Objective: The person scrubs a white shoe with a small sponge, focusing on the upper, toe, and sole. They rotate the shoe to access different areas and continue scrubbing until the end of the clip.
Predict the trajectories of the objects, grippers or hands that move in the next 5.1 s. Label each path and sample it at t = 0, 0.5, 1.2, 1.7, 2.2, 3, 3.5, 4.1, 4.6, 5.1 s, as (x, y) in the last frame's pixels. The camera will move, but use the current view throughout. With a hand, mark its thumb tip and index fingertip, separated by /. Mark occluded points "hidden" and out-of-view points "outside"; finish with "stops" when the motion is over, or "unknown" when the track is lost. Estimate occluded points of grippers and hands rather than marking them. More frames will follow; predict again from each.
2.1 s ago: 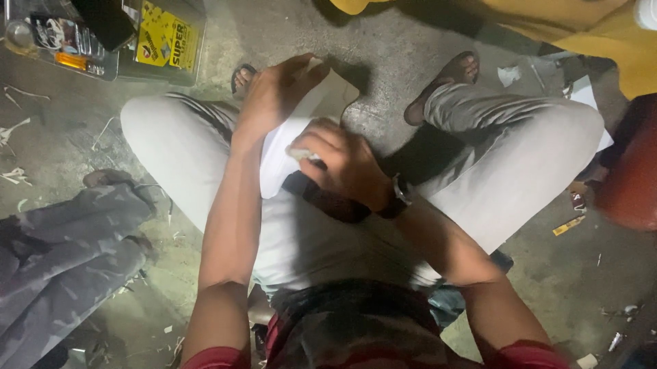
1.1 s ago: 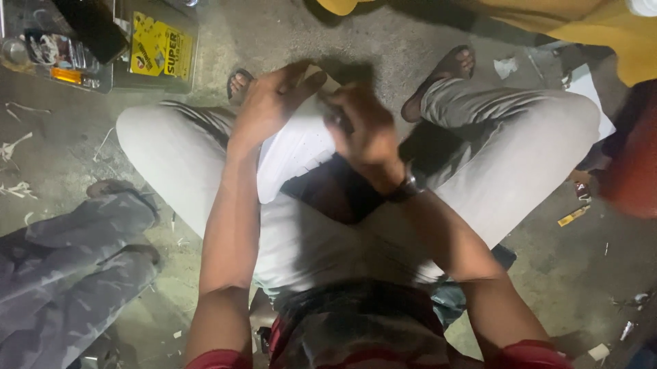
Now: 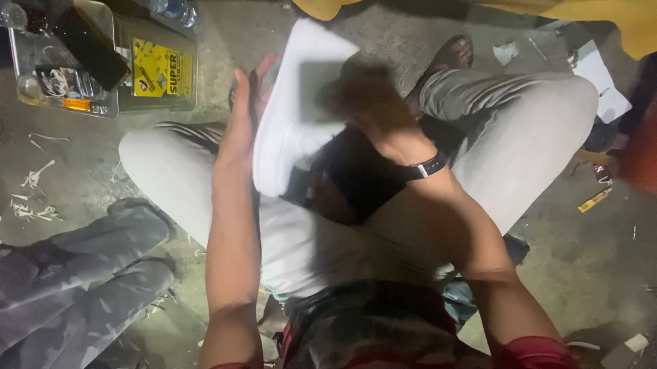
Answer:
white velcro sneaker: (298, 105) (305, 81) (316, 77) (309, 80) (314, 60) (248, 54) (289, 53) (283, 47) (240, 46) (236, 61)
small beige sponge: (335, 96) (357, 63) (320, 103) (353, 63) (342, 78) (313, 112) (309, 116) (310, 120) (320, 148) (324, 127)
left hand: (237, 70)/(275, 54) (273, 92)/(287, 66) (299, 95)/(293, 58) (281, 112)/(282, 64) (298, 114)/(279, 54) (222, 94)/(238, 62) (278, 94)/(271, 44) (282, 95)/(250, 49) (223, 79)/(240, 40) (192, 86)/(218, 50)
right hand: (350, 107)/(335, 93) (353, 62)/(364, 49) (317, 104)/(324, 99) (364, 57)/(366, 55) (341, 75)/(357, 73) (315, 118)/(322, 102) (310, 122)/(316, 106) (306, 123)/(306, 117) (319, 162)/(319, 150) (325, 132)/(329, 119)

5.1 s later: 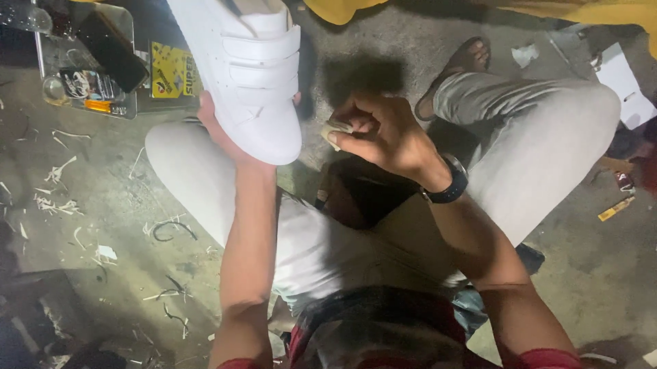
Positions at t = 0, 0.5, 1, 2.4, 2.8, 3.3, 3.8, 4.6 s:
white velcro sneaker: (249, 67) (255, 63) (269, 65) (270, 72) (276, 70) (275, 62) (289, 59) (311, 63)
small beige sponge: (335, 132) (330, 129) (323, 122) (339, 128) (332, 129) (314, 146) (322, 132) (337, 116)
left hand: (206, 91)/(232, 55) (211, 91)/(241, 57) (229, 83)/(255, 54) (236, 95)/(266, 66) (236, 90)/(266, 66) (249, 88)/(271, 59) (279, 103)/(277, 72) (298, 104)/(281, 59)
right hand: (335, 137)/(340, 124) (326, 138)/(326, 118) (324, 134)/(324, 111) (337, 134)/(336, 124) (329, 135)/(332, 128) (317, 153)/(311, 142) (324, 137)/(323, 125) (331, 121)/(346, 104)

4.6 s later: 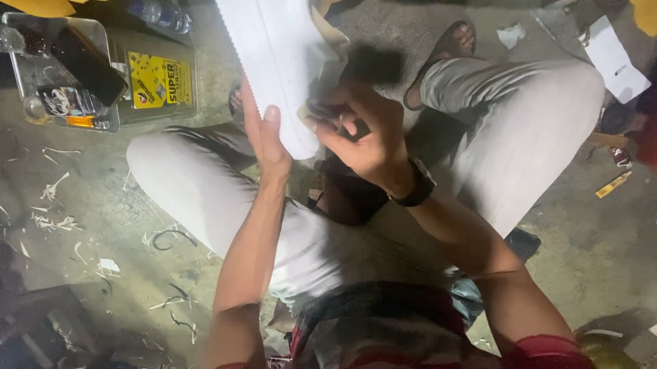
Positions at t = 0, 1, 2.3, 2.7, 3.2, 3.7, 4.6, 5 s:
white velcro sneaker: (282, 62) (314, 66) (329, 79) (324, 82) (307, 71) (300, 68) (228, 66) (240, 74)
small beige sponge: (312, 115) (339, 70) (411, 30) (357, 93) (290, 152) (313, 109) (322, 153) (315, 128)
left hand: (272, 105)/(252, 59) (285, 94)/(277, 54) (288, 113)/(294, 66) (292, 112)/(295, 70) (273, 101)/(278, 70) (273, 99)/(279, 69) (204, 85)/(229, 45) (203, 94)/(231, 59)
right hand: (307, 121)/(319, 102) (351, 70)/(356, 72) (409, 27)/(427, 27) (344, 83)/(348, 91) (286, 158)/(286, 149) (313, 120)/(332, 130) (314, 159)/(319, 150) (317, 133)/(317, 121)

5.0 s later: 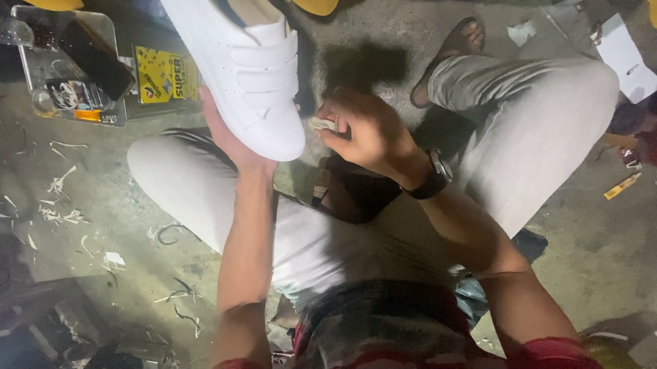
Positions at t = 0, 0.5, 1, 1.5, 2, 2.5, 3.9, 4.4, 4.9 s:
white velcro sneaker: (248, 70) (250, 76) (260, 76) (269, 78) (274, 73) (278, 70) (265, 80) (262, 90) (264, 86)
small beige sponge: (321, 125) (321, 123) (322, 98) (318, 104) (319, 113) (316, 119) (321, 101) (314, 109) (311, 132)
left hand: (211, 89)/(240, 55) (211, 92)/(241, 58) (203, 94)/(269, 57) (239, 89)/(272, 63) (262, 98)/(264, 78) (278, 92)/(264, 73) (233, 96)/(267, 81) (230, 93)/(265, 72) (235, 93)/(265, 75)
right hand: (323, 131)/(324, 118) (321, 130)/(320, 118) (319, 106)/(334, 94) (321, 111)/(317, 102) (320, 117)/(317, 111) (320, 121)/(313, 113) (321, 104)/(325, 92) (319, 115)/(315, 105) (312, 133)/(299, 126)

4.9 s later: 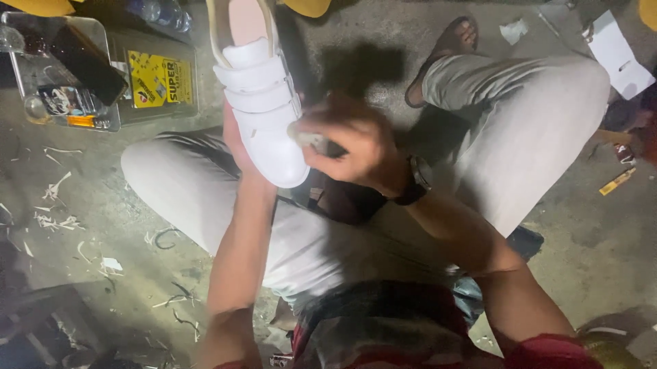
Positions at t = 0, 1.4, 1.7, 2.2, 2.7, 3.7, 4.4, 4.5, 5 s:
white velcro sneaker: (257, 90) (281, 74) (277, 72) (277, 76) (270, 82) (287, 71) (277, 71) (276, 72) (274, 76)
small beige sponge: (305, 135) (317, 113) (318, 112) (315, 112) (319, 106) (325, 99) (330, 98) (332, 96) (324, 99)
left hand: (228, 97)/(257, 79) (288, 108)/(257, 79) (280, 108)/(254, 85) (288, 94)/(267, 74) (256, 96)/(274, 68) (288, 104)/(255, 81) (280, 107)/(252, 70) (274, 104)/(237, 78) (254, 93)/(280, 71)
right hand: (306, 136)/(292, 130) (316, 113)/(314, 105) (317, 113)/(314, 105) (317, 110)/(310, 107) (316, 107)/(310, 99) (318, 100)/(323, 91) (323, 96)/(329, 82) (329, 93)/(333, 82) (323, 102)/(318, 92)

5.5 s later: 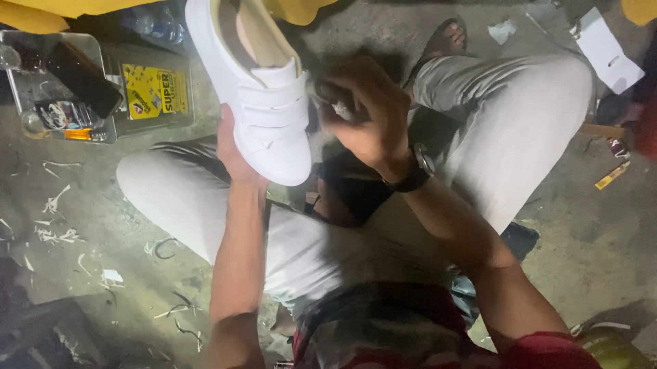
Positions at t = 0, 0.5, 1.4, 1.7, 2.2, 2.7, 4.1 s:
white velcro sneaker: (259, 92) (257, 94) (265, 88) (242, 94) (268, 97) (277, 97) (221, 92)
small beige sponge: (324, 92) (317, 100) (316, 104) (336, 70) (327, 89) (326, 100) (376, 33)
left hand: (226, 110)/(259, 84) (227, 111)/(259, 88) (242, 112)/(268, 80) (204, 102)/(268, 78) (233, 108)/(277, 84) (250, 112)/(275, 94) (208, 112)/(246, 67)
right hand: (321, 91)/(326, 83) (311, 102)/(320, 92) (310, 102)/(316, 96) (332, 62)/(345, 60) (327, 95)/(335, 85) (331, 98)/(329, 99) (382, 41)/(383, 25)

